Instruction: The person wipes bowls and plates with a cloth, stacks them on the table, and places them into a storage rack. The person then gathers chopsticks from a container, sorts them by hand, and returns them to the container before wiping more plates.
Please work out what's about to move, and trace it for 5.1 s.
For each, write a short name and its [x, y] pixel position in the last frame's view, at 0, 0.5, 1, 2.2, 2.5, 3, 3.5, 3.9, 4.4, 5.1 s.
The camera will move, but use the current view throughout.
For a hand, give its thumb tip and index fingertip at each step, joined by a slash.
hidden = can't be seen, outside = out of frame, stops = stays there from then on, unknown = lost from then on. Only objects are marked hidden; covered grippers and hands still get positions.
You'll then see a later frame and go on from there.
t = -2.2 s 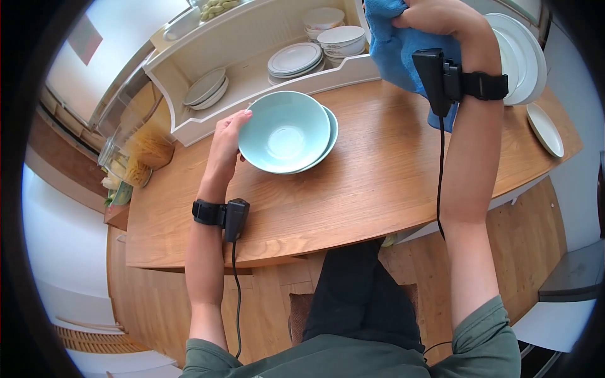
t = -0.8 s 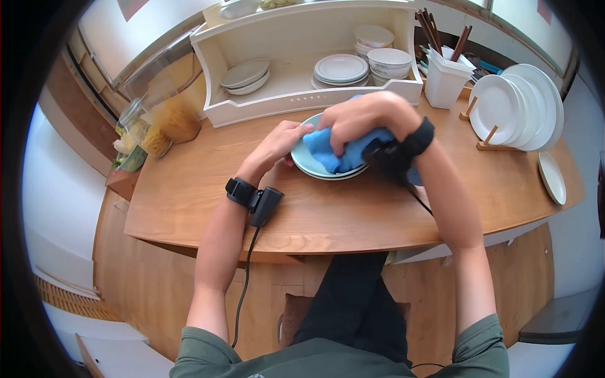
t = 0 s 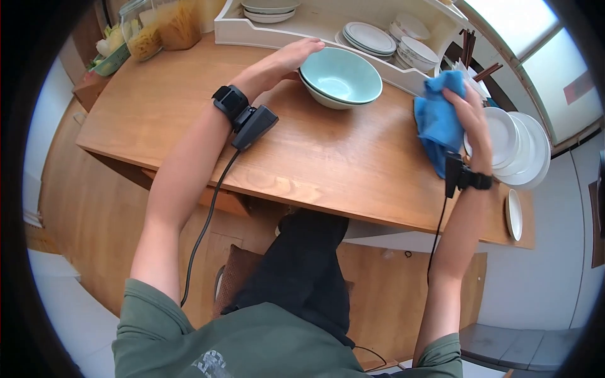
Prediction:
light teal bowl: [341, 75] [355, 71] [369, 71] hidden hidden [356, 73] [394, 63] [392, 63] [369, 74] [378, 81]
light teal bowl: [338, 92] [351, 93] [366, 89] [380, 79] [376, 77] [356, 91] [389, 85] [387, 84] [363, 94] [370, 98]
blue cloth: [440, 118] [386, 97] [400, 102] [421, 109] [417, 107] [393, 99] [430, 112] [427, 117] [400, 100] [411, 105]
left hand: [323, 39]/[322, 45] [356, 67]/[337, 46] [361, 81]/[349, 58] [346, 44]/[361, 85] [341, 42]/[357, 83] [373, 82]/[349, 77] [370, 73]/[363, 68] [372, 80]/[368, 73] [372, 99]/[364, 81] [373, 105]/[372, 89]
right hand: [444, 88]/[443, 84] [386, 73]/[378, 75] [407, 73]/[390, 70] [438, 78]/[417, 68] [430, 75]/[414, 72] [423, 70]/[410, 93] [438, 81]/[423, 78] [430, 86]/[411, 72] [422, 71]/[401, 70] [426, 79]/[415, 77]

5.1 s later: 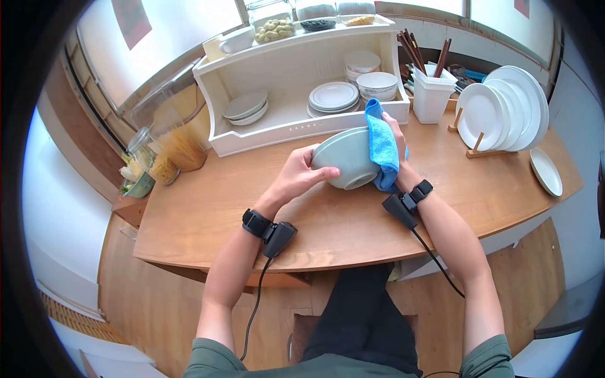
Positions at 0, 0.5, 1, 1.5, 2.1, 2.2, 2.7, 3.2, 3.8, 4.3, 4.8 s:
light teal bowl: [344, 144] [329, 156] [330, 155] [332, 155] [347, 155] [346, 154] [343, 162] [339, 159] [331, 144] [298, 121] [300, 136]
light teal bowl: [346, 161] [330, 166] [323, 170] [331, 166] [346, 172] [346, 172] [339, 175] [339, 175] [339, 175] [350, 153] [369, 120]
blue cloth: [382, 146] [364, 153] [359, 159] [367, 158] [389, 130] [397, 129] [413, 127] [420, 113] [439, 147] stops
left hand: [341, 171]/[341, 155] [339, 181]/[331, 164] [332, 180]/[335, 162] [338, 186]/[332, 163] [342, 193]/[330, 179] [341, 191]/[331, 178] [332, 170]/[331, 155] [314, 153]/[299, 172] [302, 137]/[304, 154] [269, 125]/[277, 136] [271, 133]/[275, 145]
right hand: [386, 113]/[376, 117] [372, 117]/[371, 137] [360, 124]/[363, 142] [371, 121]/[371, 139] [405, 99]/[387, 116] [424, 100]/[402, 109] [436, 102]/[427, 102] [443, 84]/[447, 80] [369, 125]/[374, 132] [371, 143]/[368, 146] [394, 113]/[392, 110]

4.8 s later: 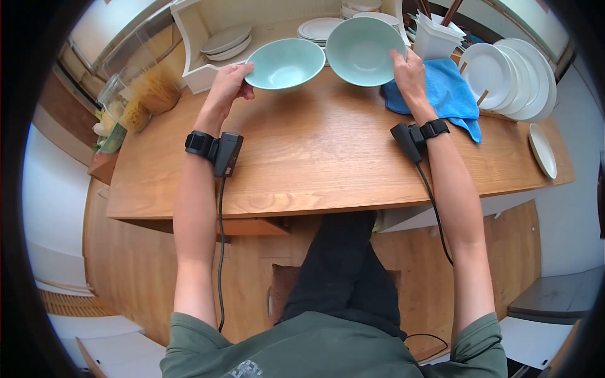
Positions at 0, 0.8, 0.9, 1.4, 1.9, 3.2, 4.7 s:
light teal bowl: [285, 64] [309, 90] [311, 91] [318, 105] [319, 106] [292, 69] [312, 97]
light teal bowl: [366, 51] [377, 32] [372, 32] [330, 58] [329, 60] [370, 48] [328, 66]
left hand: [251, 61]/[255, 74] [282, 75]/[279, 93] [284, 75]/[281, 94] [286, 74]/[283, 99] [291, 89]/[290, 105] [263, 67]/[265, 58] [281, 73]/[289, 96]
right hand: [394, 49]/[392, 48] [409, 38]/[404, 36] [402, 38]/[394, 39] [364, 50]/[354, 55] [360, 52]/[352, 54] [401, 46]/[398, 45] [360, 63]/[357, 72]

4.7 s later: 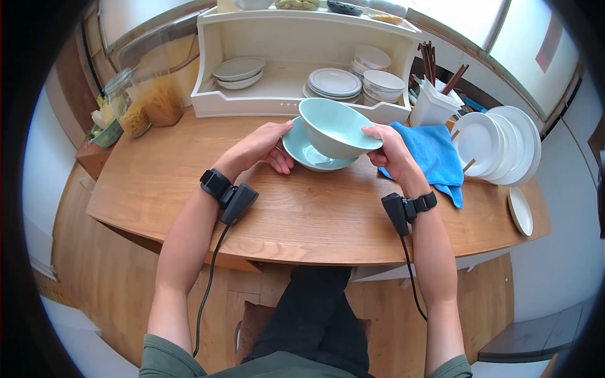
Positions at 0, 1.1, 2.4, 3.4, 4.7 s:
light teal bowl: [315, 151] [327, 157] [323, 153] [272, 65] [291, 76]
light teal bowl: [338, 129] [326, 141] [324, 136] [269, 50] [291, 65]
left hand: [290, 122]/[293, 146] [291, 113]/[297, 143] [296, 139]/[296, 155] [240, 72]/[238, 85] [277, 73]/[281, 83]
right hand: [366, 127]/[361, 135] [361, 120]/[356, 140] [369, 113]/[355, 141] [368, 121]/[355, 135] [356, 131]/[353, 139]

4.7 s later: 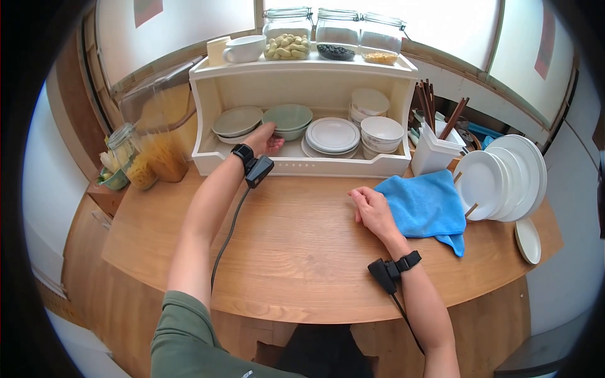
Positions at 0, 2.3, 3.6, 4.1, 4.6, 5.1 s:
blue cloth: [423, 206] [423, 206] [298, 223] [290, 217] [218, 218] [144, 224]

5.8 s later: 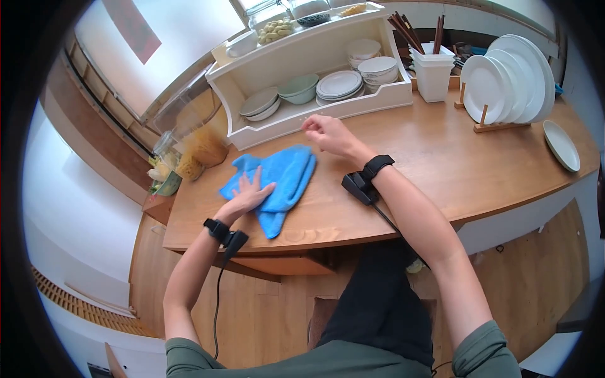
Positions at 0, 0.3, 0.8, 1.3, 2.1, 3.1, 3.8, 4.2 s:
blue cloth: [269, 186] [321, 174] [371, 162] [428, 157] [477, 180] [459, 167] stops
right hand: [309, 132]/[306, 129] [301, 153]/[302, 141] [364, 173]/[353, 145] [441, 164]/[432, 147] [506, 185]/[498, 178] [411, 53]/[446, 30] [412, 61]/[428, 63] [413, 62]/[428, 64]

